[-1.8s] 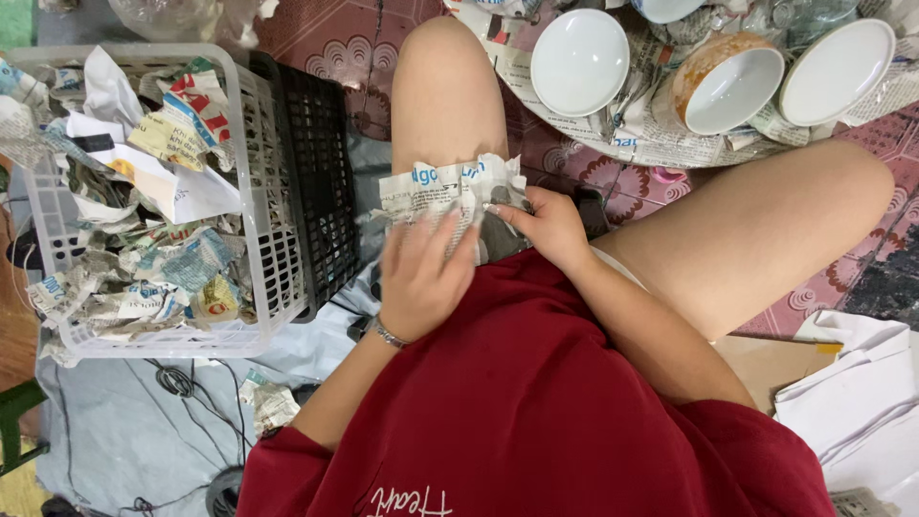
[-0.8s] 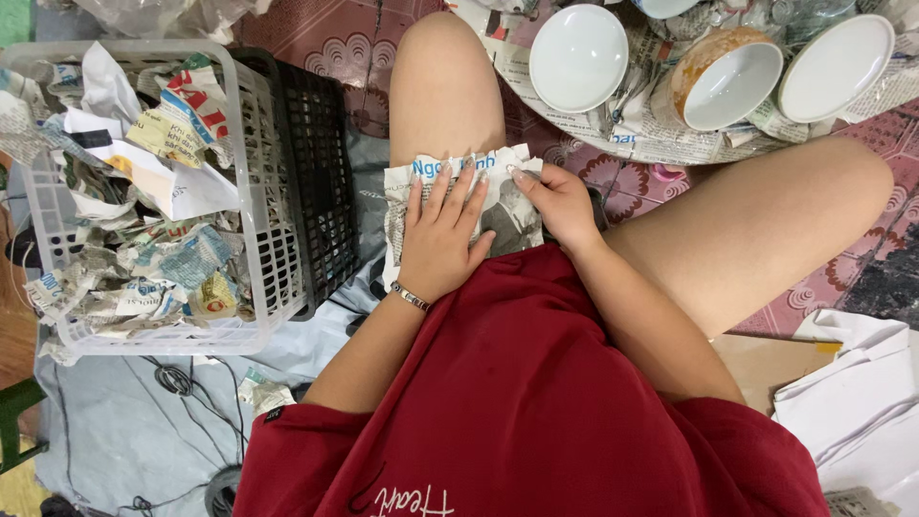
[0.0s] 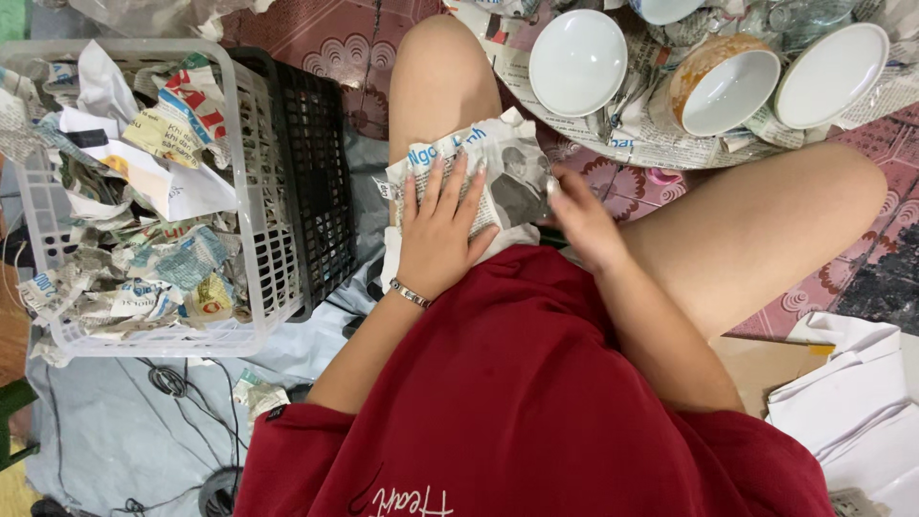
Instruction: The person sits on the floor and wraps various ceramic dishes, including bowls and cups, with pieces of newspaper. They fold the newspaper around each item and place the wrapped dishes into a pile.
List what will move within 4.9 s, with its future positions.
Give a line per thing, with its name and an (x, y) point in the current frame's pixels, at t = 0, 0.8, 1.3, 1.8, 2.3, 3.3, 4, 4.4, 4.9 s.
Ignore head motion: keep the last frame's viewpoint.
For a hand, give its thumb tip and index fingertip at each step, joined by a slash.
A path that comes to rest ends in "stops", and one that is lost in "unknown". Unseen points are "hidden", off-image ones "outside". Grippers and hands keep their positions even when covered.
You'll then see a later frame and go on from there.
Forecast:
newspaper piece with blue headline: (474, 175) (485, 176) (484, 168) (487, 169) (488, 168) (447, 190) (471, 201) (471, 208) (472, 194)
left hand: (496, 227)/(480, 171) (449, 259)/(422, 247) (422, 239)/(423, 240) (437, 243)/(426, 243) (422, 242)/(397, 202) (462, 263)/(450, 197) (450, 199)/(452, 192) (459, 207)/(425, 160) (489, 234)/(486, 185)
right hand: (553, 192)/(549, 171) (551, 176)/(539, 177) (561, 177)/(543, 167) (558, 176)/(537, 174) (558, 177)/(542, 169) (487, 246)/(456, 208) (509, 205)/(519, 170) (498, 208)/(495, 199) (539, 205)/(500, 183)

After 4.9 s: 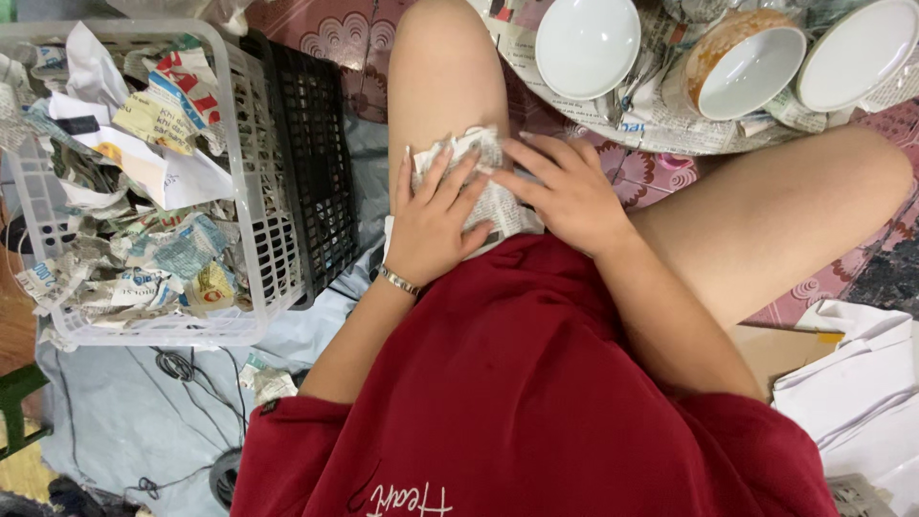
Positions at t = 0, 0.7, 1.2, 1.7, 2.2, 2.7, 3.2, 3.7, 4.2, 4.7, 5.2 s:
newspaper piece with blue headline: (471, 184) (469, 177) (465, 178) (470, 202) (474, 206) (475, 198) (480, 204) (486, 207) (494, 215) (496, 216) (484, 216)
left hand: (489, 225)/(485, 174) (477, 284)/(464, 213) (442, 204)/(434, 195) (431, 222)/(445, 213) (433, 217)/(438, 236) (418, 197)/(458, 195) (450, 208)/(465, 190) (474, 215)/(474, 205) (471, 211)/(482, 218) (472, 206)/(473, 193) (441, 184)/(463, 197)
right hand: (540, 195)/(500, 173) (513, 218)/(493, 191) (502, 198)/(502, 182) (522, 218)/(505, 208) (518, 198)/(524, 204) (514, 186)/(499, 164) (490, 202)/(504, 161) (499, 199)/(518, 191) (533, 177)/(526, 173) (533, 172)/(540, 172) (501, 205)/(498, 189)

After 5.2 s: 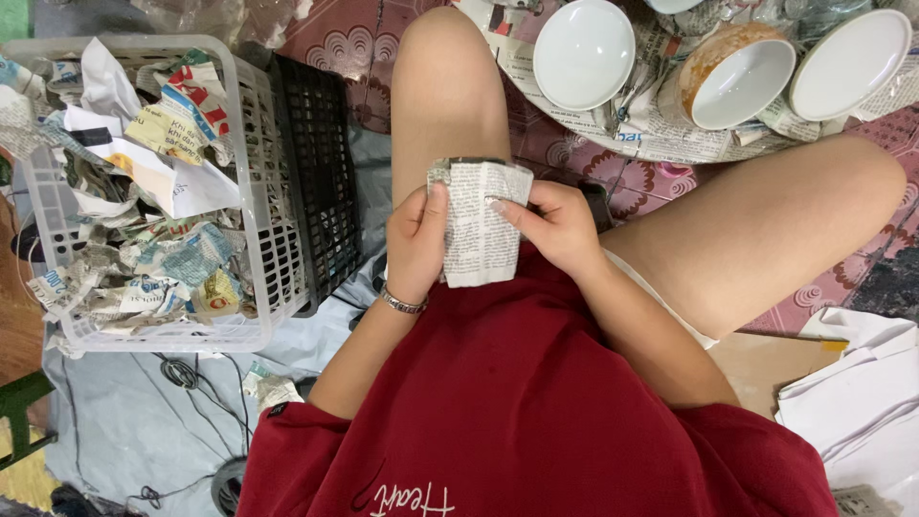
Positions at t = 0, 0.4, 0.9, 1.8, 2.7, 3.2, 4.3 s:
newspaper piece with blue headline: (481, 218) (471, 213) (450, 192) (557, 200) (671, 118) (662, 120) (670, 111)
orange-banded ceramic cup: (737, 78) (737, 78) (737, 78) (737, 78) (739, 108) (784, 132) (734, 114)
left hand: (438, 187)/(461, 200) (440, 245)/(440, 225) (428, 236)/(425, 228) (510, 246)/(496, 184) (615, 155)/(628, 145) (615, 142)/(616, 140) (640, 149)/(627, 119)
right hand: (498, 207)/(494, 191) (509, 214)/(497, 203) (503, 221)/(486, 204) (577, 212)/(588, 204) (682, 143)/(738, 127) (730, 150)/(786, 134) (671, 140)/(733, 123)

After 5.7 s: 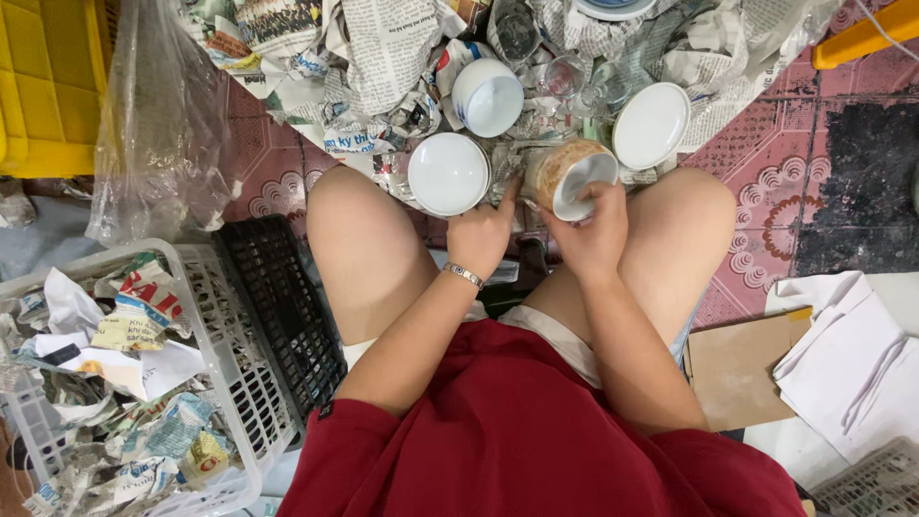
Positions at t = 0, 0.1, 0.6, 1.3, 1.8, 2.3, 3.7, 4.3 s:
orange-banded ceramic cup: (574, 180) (567, 177) (564, 175) (559, 198) stops
crumpled newspaper piece: (513, 32) (513, 32) (513, 32) (513, 32) (513, 32) (522, 51) (476, 342) (505, 366)
small clear glass: (515, 33) (515, 33) (515, 33) (515, 33) (515, 33) (531, 40) hidden (482, 354)
left hand: (495, 213)/(513, 176) (493, 212)/(511, 177) (506, 287)/(521, 274) (440, 290)/(446, 266) (442, 285)/(445, 268) (444, 284)/(444, 272) (486, 332)/(495, 317) (502, 373)/(491, 351)
right hand: (544, 207)/(584, 196) (537, 207)/(575, 189) (536, 206)/(570, 180) (599, 179)/(608, 155) (546, 92)/(542, 80) (553, 73)/(552, 73) (538, 306)/(528, 294) (524, 330)/(527, 318)

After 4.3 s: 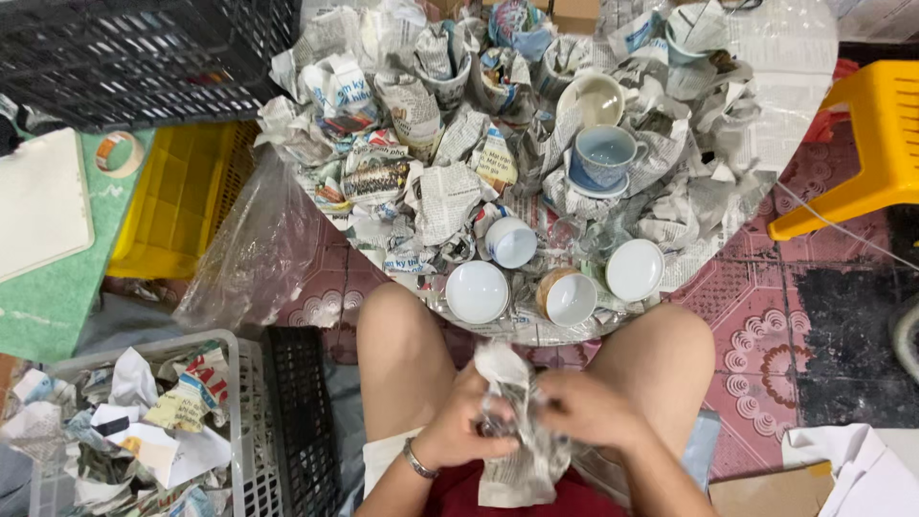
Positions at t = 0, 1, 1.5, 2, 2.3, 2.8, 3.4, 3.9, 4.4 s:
crumpled newspaper piece: (517, 428) (479, 355) (443, 356) (438, 355) (442, 356) (440, 347) (467, 350) (473, 372) (423, 378)
small clear glass: (497, 421) (548, 310) (538, 199) (533, 203) (533, 203) (533, 203) (533, 203) (533, 203) hidden
left hand: (513, 444)/(504, 421) (438, 376)/(454, 366) (409, 364)/(424, 356) (404, 367)/(419, 361) (409, 370)/(425, 362) (418, 361)/(429, 351) (485, 387)/(467, 338) (474, 387)/(465, 373) (416, 382)/(405, 339)
right hand: (534, 413)/(537, 404) (551, 318)/(548, 280) (547, 218)/(534, 189) (584, 368)/(596, 264) (588, 448)/(600, 349) (575, 455)/(587, 364) (518, 389)/(505, 356) (522, 363)/(511, 352) (481, 386)/(472, 391)

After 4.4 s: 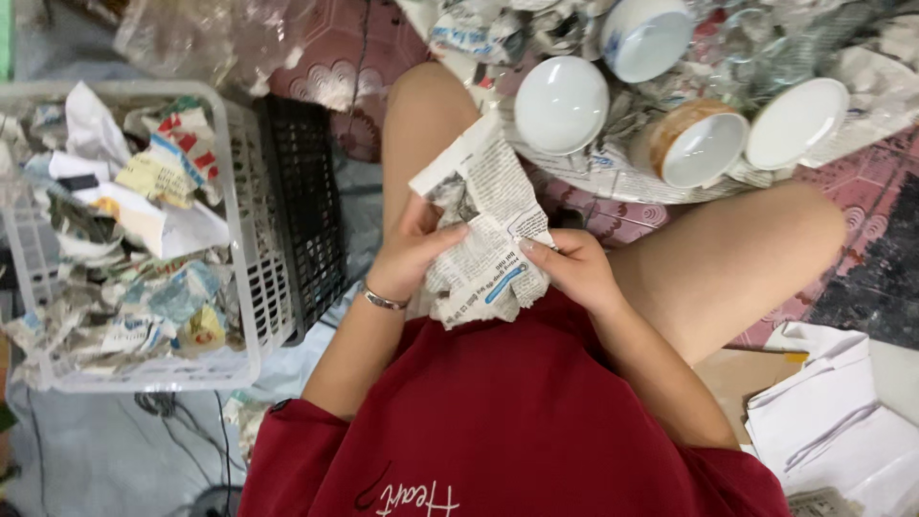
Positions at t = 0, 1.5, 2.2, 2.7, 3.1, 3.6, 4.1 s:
crumpled newspaper piece: (484, 230) (473, 200) (452, 183) (432, 171) (442, 174) (450, 198) (464, 219)
left hand: (462, 228)/(456, 171) (474, 236)/(436, 174) (487, 250)/(481, 201) (438, 197)/(437, 178) (466, 245)/(451, 219) (461, 247)/(468, 227) (463, 231)/(460, 217)
right hand: (529, 248)/(515, 250) (553, 216)/(544, 209) (497, 268)/(497, 247) (485, 278)/(490, 251) (501, 234)/(501, 205) (511, 236)/(507, 184) (514, 212)/(507, 201)

